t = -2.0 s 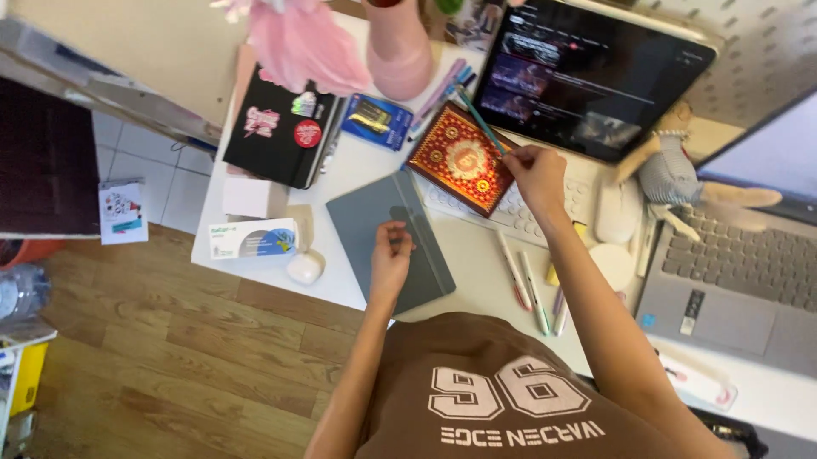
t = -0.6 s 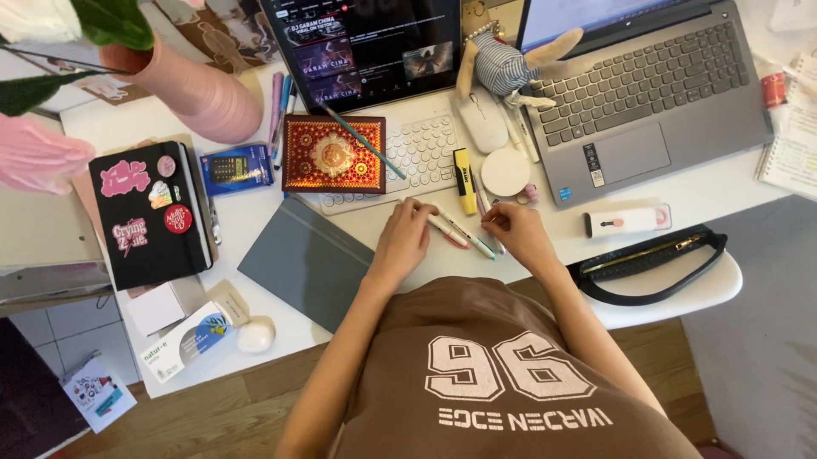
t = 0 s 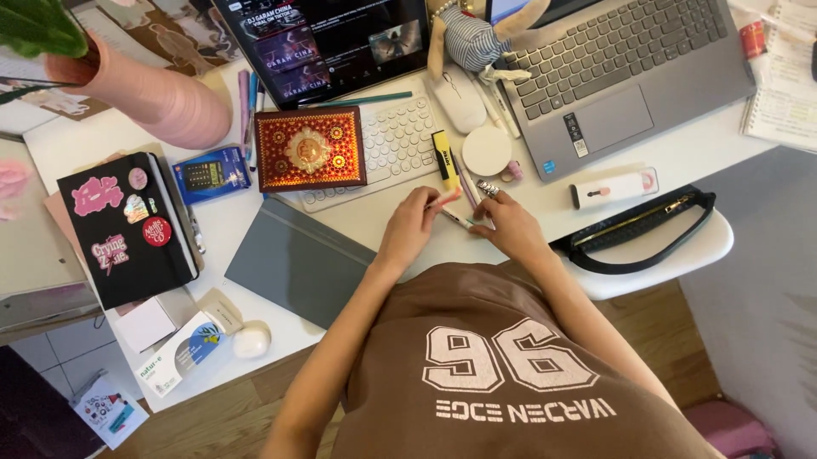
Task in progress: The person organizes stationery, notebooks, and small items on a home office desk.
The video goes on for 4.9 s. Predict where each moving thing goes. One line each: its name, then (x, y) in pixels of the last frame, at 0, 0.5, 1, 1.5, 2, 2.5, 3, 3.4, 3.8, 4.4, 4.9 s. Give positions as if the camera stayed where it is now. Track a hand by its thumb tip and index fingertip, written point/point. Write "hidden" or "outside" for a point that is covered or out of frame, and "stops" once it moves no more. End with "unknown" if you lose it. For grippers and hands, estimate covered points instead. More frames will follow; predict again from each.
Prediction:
white highlighter with coral-pink cap: (442, 200) (427, 207) (439, 209) (449, 205) (445, 214) (422, 209) (415, 206) (418, 202) (443, 204) (415, 206) (408, 205)
white highlighter with mint cap: (460, 221) (466, 215) (470, 206) (460, 211) (450, 217) (431, 211) (424, 207) (427, 203) (452, 211) (425, 210) (419, 208)
white highlighter with purple cap: (470, 186) (470, 186) (470, 186) (470, 188) (470, 189) (470, 190) (496, 182) (494, 198) (458, 217) (438, 217) (431, 211)
left hand: (443, 206)/(438, 199) (431, 198)/(442, 190) (449, 206)/(450, 199) (456, 209)/(464, 202) (450, 212)/(467, 218) (434, 205)/(443, 199) (427, 203)/(435, 196) (427, 198)/(435, 186) (453, 204)/(471, 201) (429, 200)/(445, 187) (419, 198)/(431, 178)
right hand: (469, 229)/(477, 217) (479, 223)/(482, 206) (483, 199)/(481, 189) (474, 198)/(467, 179) (474, 197)/(471, 176) (478, 218)/(491, 212) (519, 193)/(523, 189) (537, 166)/(528, 171) (469, 188)/(462, 186) (505, 124)/(514, 120) (491, 147)/(506, 145)

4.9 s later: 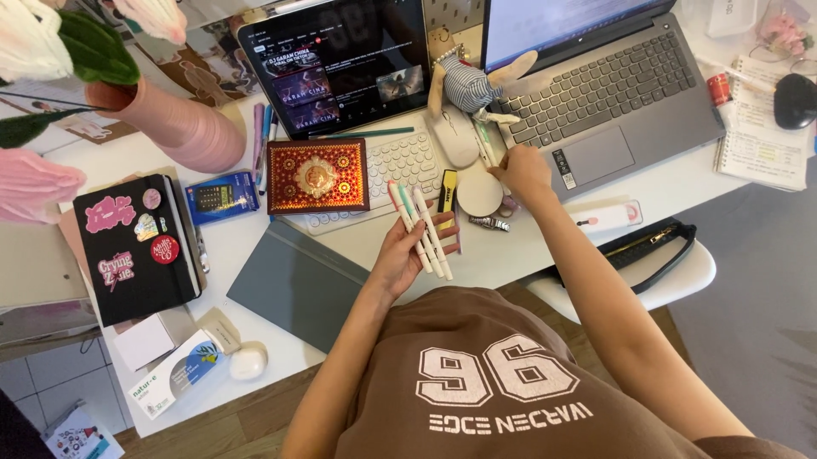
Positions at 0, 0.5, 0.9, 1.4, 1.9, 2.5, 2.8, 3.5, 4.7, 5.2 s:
white highlighter with coral-pink cap: (410, 226) (404, 223) (400, 219) (398, 223) (397, 229) (394, 228) (393, 230) (416, 217) (568, 220) (653, 155)
white highlighter with mint cap: (420, 229) (415, 227) (412, 226) (409, 229) (405, 232) (402, 232) (401, 233) (426, 221) (575, 226) (666, 155)
white highlighter with purple cap: (433, 232) (429, 230) (428, 227) (429, 230) (421, 236) (419, 235) (418, 235) (444, 229) (589, 233) (592, 183)
white highlighter with green cap: (486, 144) (431, 216) (411, 223) (413, 230) (407, 234) (405, 234) (403, 235) (427, 227) (674, 215) outside
white highlighter with orange cap: (507, 141) (507, 141) (507, 141) (507, 141) (507, 141) (474, 153) (476, 154) (411, 255) outside outside
left hand: (421, 220)/(433, 201) (417, 220)/(423, 201) (421, 219)/(420, 202) (417, 224)/(419, 211) (413, 225)/(416, 214) (409, 223)/(412, 215) (408, 224)/(411, 215) (429, 207)/(442, 197) (598, 223)/(595, 213) (692, 165)/(685, 161)
right hand: (489, 173)/(503, 172) (447, 208)/(448, 205) (429, 238)/(431, 232) (448, 183)/(453, 197) (482, 173)/(494, 160) (490, 165)/(500, 161) (500, 164)/(507, 162) (456, 242)/(457, 234) (631, 223)/(609, 220) (674, 141)/(646, 136)

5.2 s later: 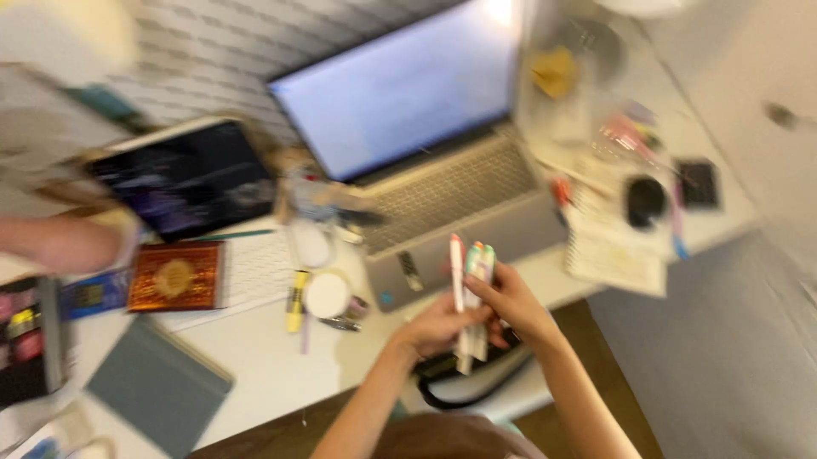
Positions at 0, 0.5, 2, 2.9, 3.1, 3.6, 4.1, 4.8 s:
white highlighter with coral-pink cap: (458, 291) (373, 260) outside outside outside (9, 23) outside outside
white highlighter with mint cap: (471, 291) (391, 260) (28, 56) (76, 46) (77, 47) (84, 21) (51, 59) (79, 30)
white highlighter with purple cap: (408, 312) (401, 265) (40, 35) (144, 35) (124, 39) (66, 22) outside outside
white highlighter with green cap: (486, 291) (412, 255) (177, 90) hidden hidden hidden (39, 44) (39, 44)
white highlighter with orange cap: (479, 283) (385, 250) outside (58, 24) (57, 18) outside (140, 21) (98, 15)
left hand: (486, 304)/(495, 296) (406, 269)/(417, 267) (26, 29)/(51, 14) (91, 31)/outside (87, 25)/outside (83, 24)/outside (35, 20)/(52, 8) (70, 30)/(104, 35)
right hand: (469, 281)/(460, 270) (387, 252)/(386, 258) (154, 58)/(158, 51) (147, 47)/(145, 38) (139, 59)/(133, 16) outside outside (55, 3)/outside

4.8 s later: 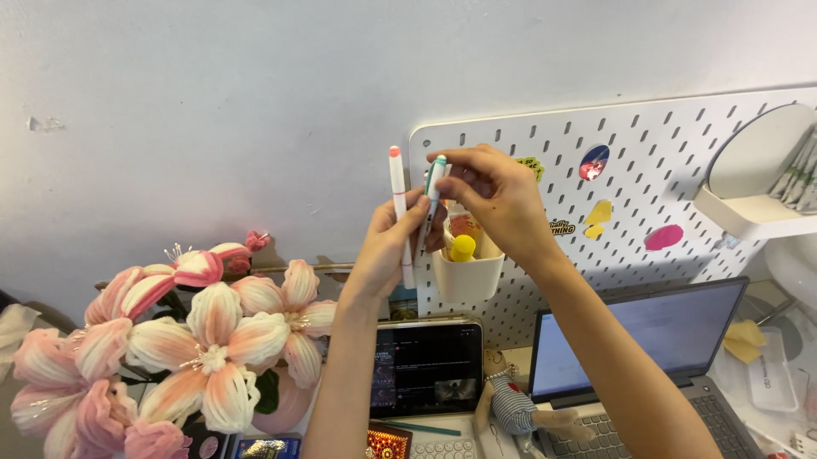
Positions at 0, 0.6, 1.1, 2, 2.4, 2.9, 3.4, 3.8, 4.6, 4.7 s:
white highlighter with coral-pink cap: (401, 214) (392, 210) (407, 217) (443, 205) (449, 195) stops
white highlighter with mint cap: (431, 199) (501, 171) (444, 214) (459, 175) stops
teddy bear in striped outfit: (512, 408) (512, 408) (512, 408) (512, 408) (512, 408) (512, 408) (524, 360) (534, 379) (595, 434) (623, 454)
left hand: (423, 198)/(443, 202) (410, 186)/(423, 179) (398, 202)/(393, 180) (441, 182)/(440, 175) (442, 198)/(436, 159) (530, 335)/(504, 319) (518, 403)/(507, 383) (535, 392)/(504, 370) (573, 427)/(553, 400) (593, 448)/(563, 401)
right hand: (441, 183)/(432, 157) (533, 127)/(524, 119) (447, 203)/(440, 180) (449, 211)/(449, 207) (465, 187)/(458, 177) (564, 302)/(564, 304) (527, 389)/(531, 366) (550, 408)/(541, 385) (659, 439)/(633, 415) (681, 438)/(656, 416)

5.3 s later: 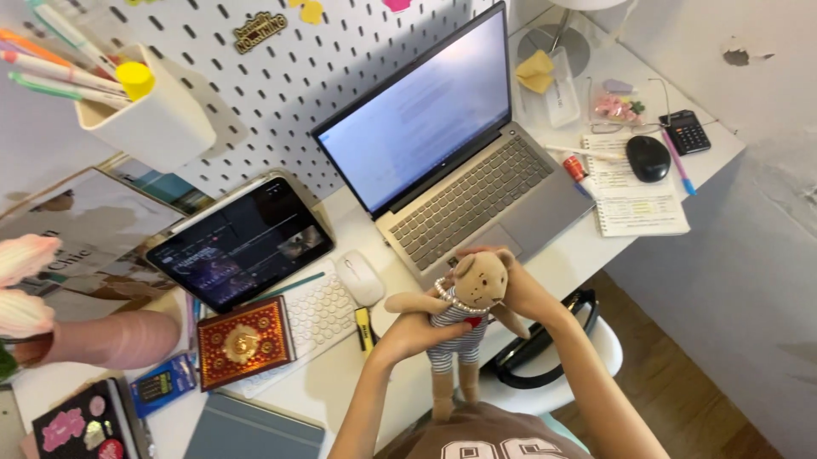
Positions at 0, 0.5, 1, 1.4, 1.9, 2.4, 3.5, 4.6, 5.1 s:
teddy bear in striped outfit: (460, 319) (579, 234) (612, 220) (619, 225) (609, 184) (631, 99) (687, 108) stops
thin wire-framed eyeglasses: (628, 120) (628, 120) (628, 120) (628, 120) (628, 120) (628, 120) (607, 120) (646, 128) (627, 163)
left hand: (468, 331)/(456, 282) (530, 272)/(497, 250) (508, 254)/(477, 231) (501, 258)/(496, 249) (489, 234)/(486, 233) (504, 183)/(496, 182) (565, 233)/(561, 222) (650, 114)/(645, 112) (622, 169)/(629, 173)
right hand: (475, 282)/(459, 257) (563, 261)/(549, 255) (541, 263)/(524, 247) (547, 264)/(541, 240) (548, 245)/(542, 238) (555, 189)/(546, 178) (628, 127)/(615, 125) (706, 99)/(700, 88) (640, 59)/(620, 63)

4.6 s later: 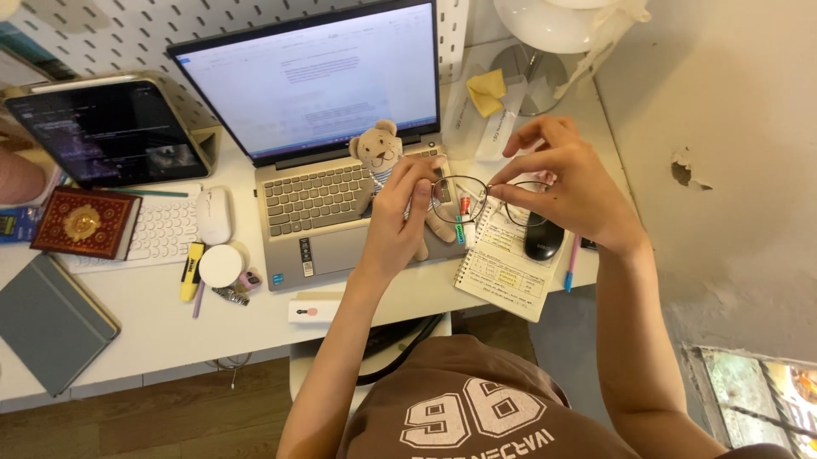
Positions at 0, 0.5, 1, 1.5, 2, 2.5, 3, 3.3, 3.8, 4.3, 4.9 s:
thin wire-framed eyeglasses: (489, 200) (428, 232) (371, 269) (403, 260) (410, 241) (360, 171) (411, 166) (368, 146) (406, 204) (474, 178) (568, 143)
small red spray bottle: (466, 209) (466, 209) (472, 209) (472, 219) (520, 170) (461, 229) (441, 238) (455, 249) (481, 246) (538, 216) (755, 171)
clear spray bottle cap: (468, 235) (467, 235) (465, 236) (464, 236) (521, 143) (440, 197) (428, 222) (382, 201) (350, 197) (406, 170) (508, 107)
left hand: (430, 181)/(438, 178) (344, 219)/(366, 229) (264, 255)/(302, 260) (308, 251)/(332, 259) (334, 239)/(347, 247) (385, 208)/(385, 202) (431, 213)/(448, 218) (382, 201)/(402, 199) (351, 189)/(368, 207) (433, 169)/(422, 172) (522, 115)/(514, 107)
right hand: (493, 196)/(494, 182) (522, 126)/(505, 121) (484, 216)/(468, 194) (484, 212)/(468, 202) (506, 184)/(511, 178) (465, 222)/(444, 211) (442, 233)/(426, 202) (435, 254)/(429, 218) (484, 218)/(461, 220) (536, 191)/(525, 153) (722, 144)/(728, 120)

